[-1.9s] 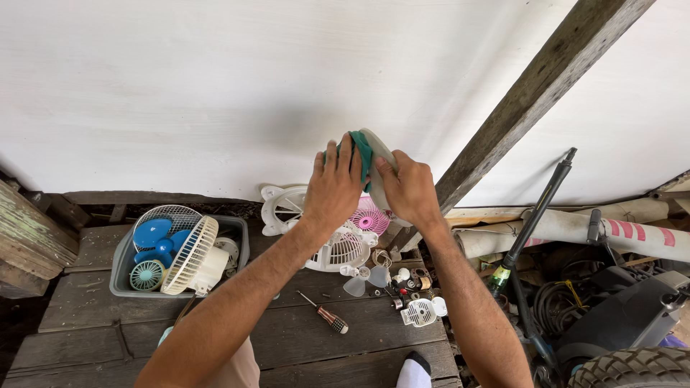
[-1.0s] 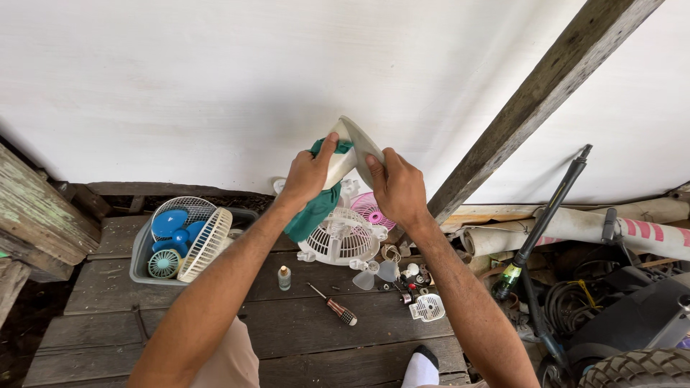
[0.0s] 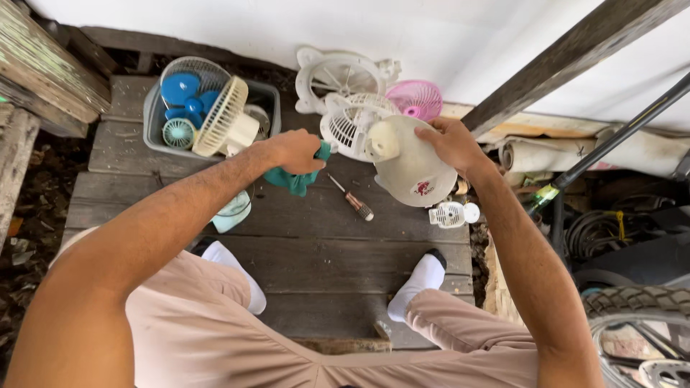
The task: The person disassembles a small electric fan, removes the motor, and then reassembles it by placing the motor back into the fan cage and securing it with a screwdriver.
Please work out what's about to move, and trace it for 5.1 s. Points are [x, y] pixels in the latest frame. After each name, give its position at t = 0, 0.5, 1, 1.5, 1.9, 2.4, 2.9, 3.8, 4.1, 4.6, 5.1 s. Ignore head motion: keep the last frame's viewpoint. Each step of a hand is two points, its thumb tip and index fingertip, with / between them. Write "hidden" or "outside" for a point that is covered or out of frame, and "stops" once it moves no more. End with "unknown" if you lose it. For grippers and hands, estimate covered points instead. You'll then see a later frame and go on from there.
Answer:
dark green cloth: [295, 177] [322, 200] [310, 205] [295, 206] [290, 205] [294, 218] stops
cream plastic fan base: [412, 162] [366, 199] [341, 211] [337, 206] [333, 211] [329, 223] stops
cream fan cage with motor housing and cord: [225, 119] [225, 119] [225, 119] [225, 119] [225, 119] [225, 119] [180, 87] [13, 57] outside outside outside
left hand: [319, 166]/[309, 163] [316, 209]/[313, 201] [317, 220]/[308, 205] [321, 215]/[313, 200] [316, 216]/[310, 203] [274, 150]/[268, 145] [241, 142]/[232, 132] [209, 133]/[203, 124] [199, 134]/[189, 124] [164, 131]/[148, 115] [147, 134]/[139, 129]
right hand: [419, 130]/[417, 135] [376, 178]/[372, 184] [349, 192]/[346, 198] [345, 189]/[354, 190] [346, 198]/[356, 201] [347, 163]/[351, 166] [298, 165]/[299, 161] [268, 159]/[268, 154] [265, 162]/[268, 155] [255, 150]/[247, 135] [262, 148]/[245, 137]

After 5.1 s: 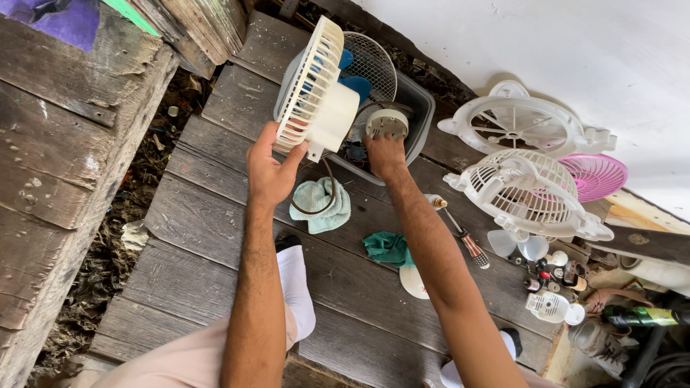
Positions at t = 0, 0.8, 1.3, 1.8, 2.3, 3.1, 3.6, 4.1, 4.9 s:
cream fan cage with motor housing and cord: [318, 92] [289, 75] [323, 61] [419, 50] outside outside [514, 0] [519, 29] [532, 51]
metal fan motor with wires: [358, 154] [375, 146] [471, 181] [616, 258] outside outside outside [657, 306] [675, 253]
left hand: [305, 141]/[298, 131] [282, 144]/[268, 128] [295, 147]/[284, 116] [372, 153]/[372, 118] [471, 144]/[496, 90] [476, 102]/[482, 51] [481, 125]/[498, 66] [492, 147]/[508, 104] [531, 220]/[495, 216]
right hand: [379, 160]/[366, 140] [384, 163]/[383, 127] [469, 200]/[464, 159] [600, 265]/[589, 193] outside outside outside/[689, 222] [640, 295]/[604, 222] [688, 218]/[639, 194]

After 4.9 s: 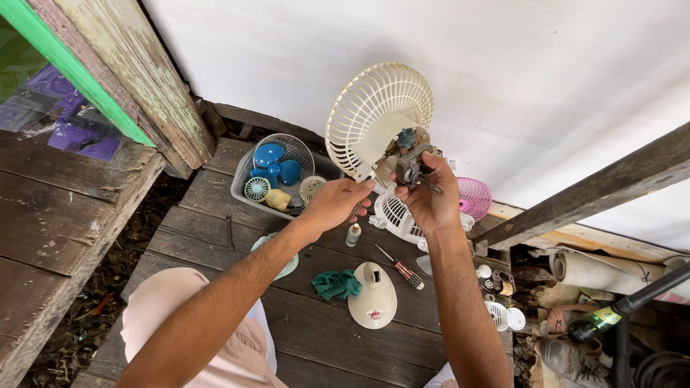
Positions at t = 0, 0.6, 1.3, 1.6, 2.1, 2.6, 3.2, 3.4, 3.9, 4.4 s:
cream fan cage with motor housing and cord: [379, 119] [386, 126] [391, 119] [386, 115] [387, 116] [389, 119] [385, 113] [373, 117] [343, 94] [304, 62]
metal fan motor with wires: [413, 165] [388, 186] [381, 180] [368, 184] [377, 185] [380, 187] [394, 182] [392, 185] [397, 188] [383, 211]
left hand: [368, 183]/[365, 197] [352, 170]/[343, 186] [353, 162]/[338, 180] [342, 165]/[338, 172] [349, 157]/[339, 169] [351, 159]/[338, 172] [357, 169]/[320, 136] [358, 173]/[310, 134] [334, 147]/[292, 121] [311, 123]/[251, 96]
right hand: [429, 155]/[410, 154] [392, 174]/[383, 175] [379, 174]/[385, 161] [358, 188]/[386, 154] [369, 186]/[399, 153] [372, 188]/[403, 155] [387, 182]/[408, 146] [387, 186]/[400, 149] [390, 205]/[389, 160] [381, 234]/[369, 174]

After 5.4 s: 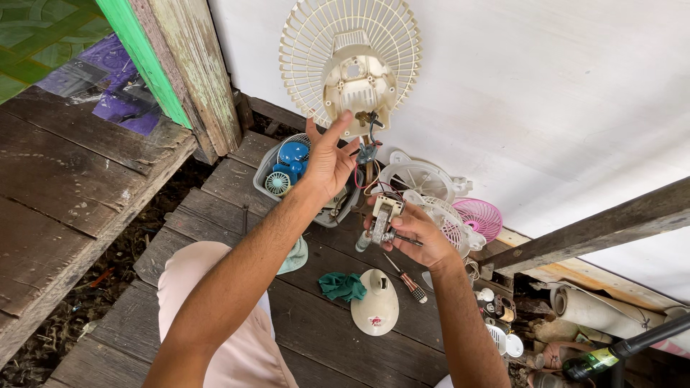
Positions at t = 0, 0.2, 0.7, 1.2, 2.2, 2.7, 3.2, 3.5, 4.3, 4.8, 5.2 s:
cream fan cage with motor housing and cord: [351, 63] [348, 65] [357, 67] [348, 70] [377, 83] [370, 88] [368, 116] [377, 124] [396, 105] [406, 106] [409, 108]
metal fan motor with wires: [384, 219] [386, 212] [375, 220] [403, 202] [446, 188] [454, 199] [440, 198] [439, 199] [485, 194] [467, 190] [442, 191]
left hand: [348, 118]/[311, 117] [360, 129]/[309, 114] [348, 116]/[333, 111] [361, 127]/[323, 107] [376, 157]/[318, 115] [374, 156]/[312, 119] [352, 148]/[316, 134] [361, 159]/[315, 139] [385, 149]/[343, 127] [398, 157]/[349, 125] [397, 158]/[353, 130]
right hand: [394, 221]/[372, 202] [402, 226]/[383, 184] [402, 248]/[372, 189] [413, 229]/[405, 185] [441, 212]/[455, 180] [430, 225]/[465, 189] [423, 224]/[451, 189] [425, 227]/[459, 186] [531, 214]/[480, 170] [511, 190]/[470, 154] [469, 190]/[459, 167]

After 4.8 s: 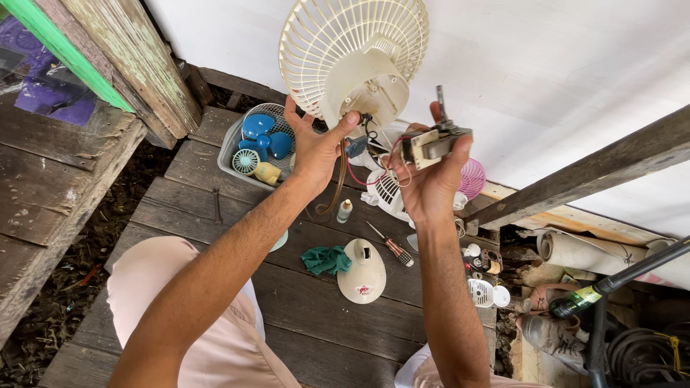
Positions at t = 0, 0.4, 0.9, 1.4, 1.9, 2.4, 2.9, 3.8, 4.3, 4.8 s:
cream fan cage with motor housing and cord: [355, 58] [360, 60] [368, 68] [364, 75] [364, 81] [370, 89] [374, 97] [354, 175] [333, 210] [317, 225]
metal fan motor with wires: [431, 144] [403, 150] [400, 132] [393, 124] [393, 127] [389, 130] [381, 130] [352, 178] [337, 210] [324, 227]
left hand: [354, 118]/[299, 90] [353, 120]/[304, 95] [362, 132]/[311, 108] [358, 136]/[311, 115] [364, 146]/[311, 116] [365, 146]/[314, 119] [358, 141]/[317, 127] [331, 164]/[338, 177] [321, 195]/[311, 209] [314, 211]/[303, 194]
right hand: [475, 138]/[431, 104] [429, 144]/[420, 120] [385, 131]/[410, 119] [372, 128]/[411, 124] [372, 128]/[410, 129] [385, 128]/[404, 128] [388, 145]/[393, 139] [367, 175]/[372, 151] [352, 210]/[348, 194] [337, 227]/[338, 215]

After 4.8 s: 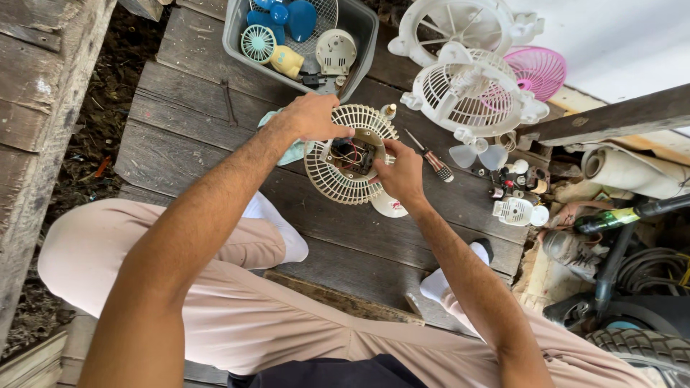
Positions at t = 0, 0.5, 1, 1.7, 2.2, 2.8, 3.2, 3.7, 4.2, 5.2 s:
metal fan motor with wires: [359, 156] [357, 151] [354, 150] [345, 147] [339, 149] [336, 150] [333, 154] [334, 155] stops
left hand: [349, 136]/[333, 109] [325, 133]/[336, 116] [322, 139]/[322, 136] [316, 142]/[316, 138] [316, 147]/[316, 137] [312, 144]/[316, 139] [323, 175]/[317, 148] [322, 172]/[316, 148] [330, 153]/[330, 146] [331, 157]/[334, 149]
right hand: [376, 159]/[377, 142] [372, 159]/[373, 145] [364, 161]/[371, 141] [333, 168]/[352, 144] [332, 170]/[351, 148] [332, 171]/[349, 147] [335, 175]/[338, 144] [336, 178]/[347, 155] stops

